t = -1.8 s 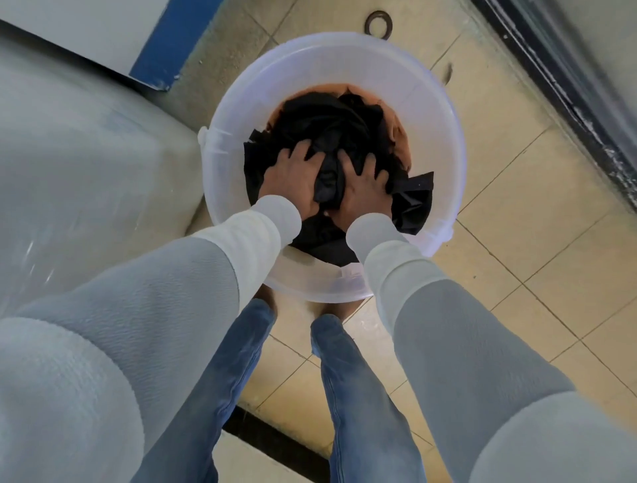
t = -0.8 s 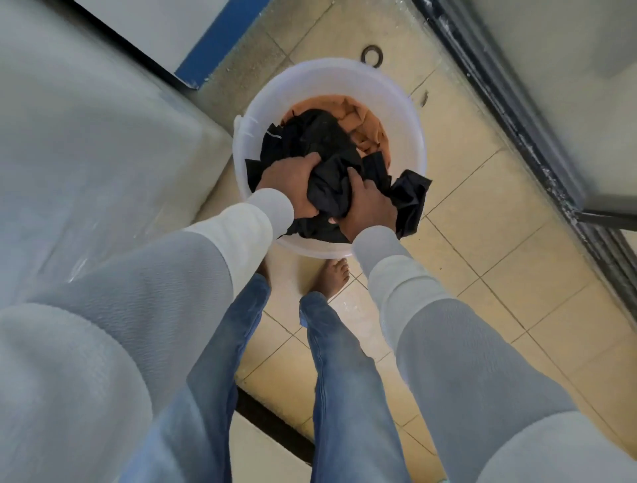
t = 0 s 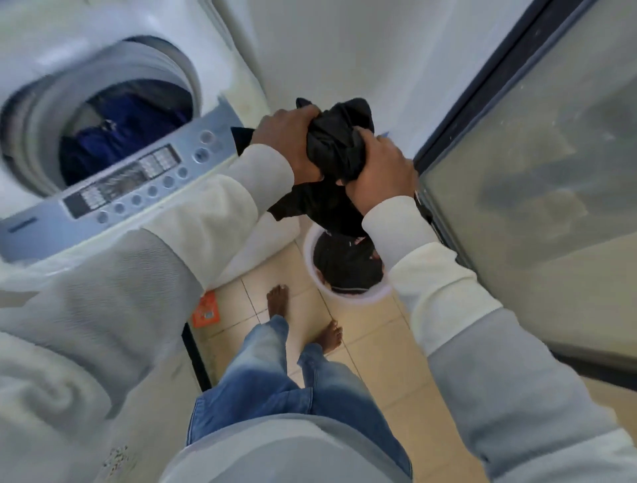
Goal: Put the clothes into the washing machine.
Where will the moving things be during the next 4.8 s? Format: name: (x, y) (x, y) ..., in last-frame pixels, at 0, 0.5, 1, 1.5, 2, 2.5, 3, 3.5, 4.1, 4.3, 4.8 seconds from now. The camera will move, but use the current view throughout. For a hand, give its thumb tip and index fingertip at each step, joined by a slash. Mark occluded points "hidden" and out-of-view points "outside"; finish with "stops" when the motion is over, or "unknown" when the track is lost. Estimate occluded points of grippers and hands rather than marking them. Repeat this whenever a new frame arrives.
black garment: (333, 159) outside outside (99, 97) (121, 131) stops
left hand: (324, 168)/(316, 135) outside outside (68, 98)/(35, 66) (101, 131)/(62, 99) (157, 85)/(109, 15) (339, 160)/(330, 81) (362, 235)/(370, 185) (342, 263)/(356, 231) (341, 269)/(356, 241) (336, 262)/(345, 254)
right hand: (349, 170)/(355, 129) outside outside (89, 99)/(80, 65) (106, 117)/(102, 79) (138, 85)/(167, 2) (337, 165)/(389, 101) (367, 232)/(413, 198) (348, 263)/(374, 243) (342, 270)/(366, 251) (345, 273)/(355, 261)

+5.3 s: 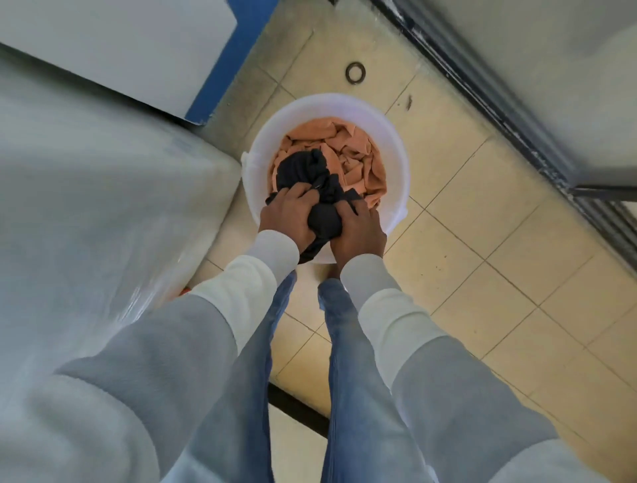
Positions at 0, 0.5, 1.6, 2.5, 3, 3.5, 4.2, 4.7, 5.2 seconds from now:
black garment with white drawstring: (318, 199) (197, 138) hidden hidden hidden hidden hidden hidden hidden
orange cloth: (343, 157) (343, 157) (343, 157) (343, 157) (343, 157) (343, 157) (343, 157) (343, 157) (327, 176)
left hand: (310, 221)/(312, 201) (224, 212)/(212, 115) unknown
right hand: (339, 229)/(335, 207) (281, 223)/(256, 74) unknown

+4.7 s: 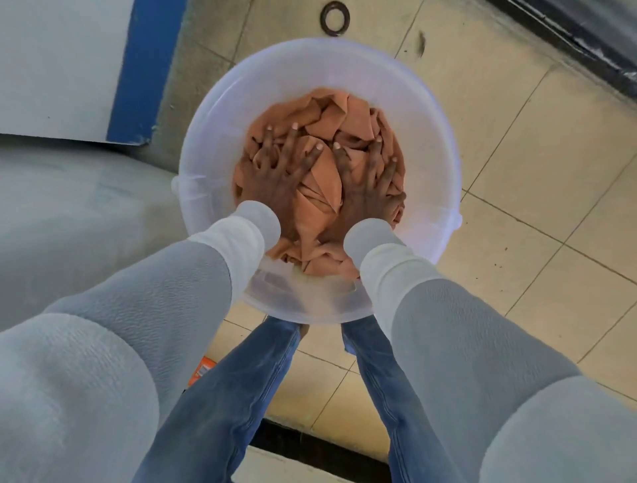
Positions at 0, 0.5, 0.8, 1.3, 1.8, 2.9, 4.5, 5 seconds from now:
left hand: (317, 228)/(314, 139) (299, 202)/(302, 133) (302, 186)/(303, 140) (302, 189)/(297, 158) (316, 204)/(308, 151) unknown
right hand: (311, 237)/(338, 142) (310, 217)/(338, 136) (322, 203)/(348, 131) (315, 211)/(338, 165) (318, 214)/(338, 158) unknown

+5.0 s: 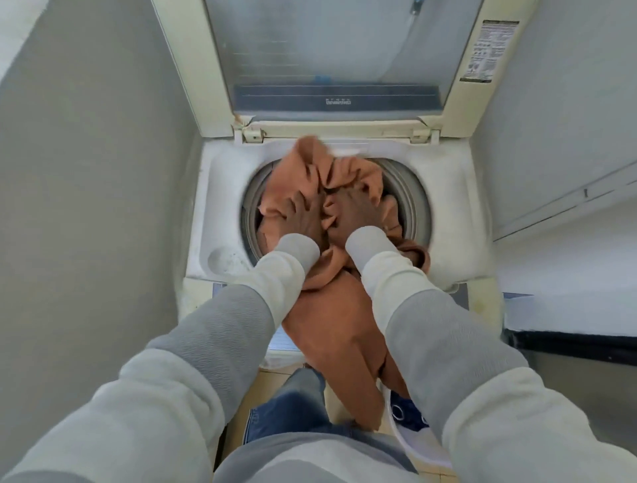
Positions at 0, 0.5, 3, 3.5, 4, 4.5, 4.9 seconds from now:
orange cloth: (333, 254) (344, 252) (324, 224) (317, 198) (317, 198) (317, 198) hidden
left hand: (328, 231)/(316, 190) (335, 238)/(327, 223) (330, 255)/(330, 195) (426, 308)/(422, 228) (524, 465)/(563, 391) (485, 478)/(529, 427) (441, 429)/(480, 398)
right hand: (328, 214)/(337, 198) (347, 319)/(334, 266) (333, 234)/(355, 210) (427, 313)/(494, 251) outside outside (461, 452)/(509, 454)

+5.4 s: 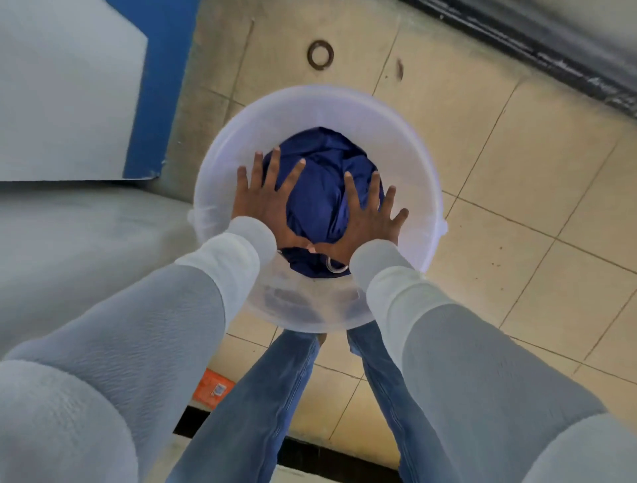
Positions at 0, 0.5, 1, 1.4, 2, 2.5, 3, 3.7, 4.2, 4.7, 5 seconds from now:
blue curtain with metal eyelets: (320, 199) (318, 200) (328, 207) (319, 207) (329, 215) (330, 216) (326, 245) hidden hidden hidden hidden
left hand: (320, 242)/(299, 157) (322, 220)/(314, 168) (320, 213)/(299, 175) (323, 241)/(304, 171) (319, 232)/(309, 186) (319, 234)/(312, 189) (311, 316)/(249, 199) unknown
right hand: (308, 245)/(351, 174) (308, 229)/(337, 174) (340, 226)/(341, 209) (305, 246)/(331, 173) (326, 240)/(345, 195) (338, 234)/(345, 197) (334, 311)/(359, 195) unknown

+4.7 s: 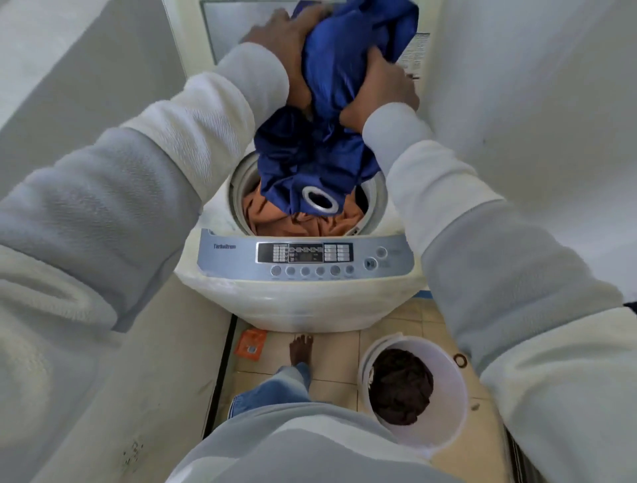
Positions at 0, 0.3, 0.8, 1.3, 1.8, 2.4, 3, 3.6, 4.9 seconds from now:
blue curtain with metal eyelets: (337, 218) (296, 187) (299, 187) (304, 213) (300, 197) (300, 197) (300, 197) (300, 197) hidden

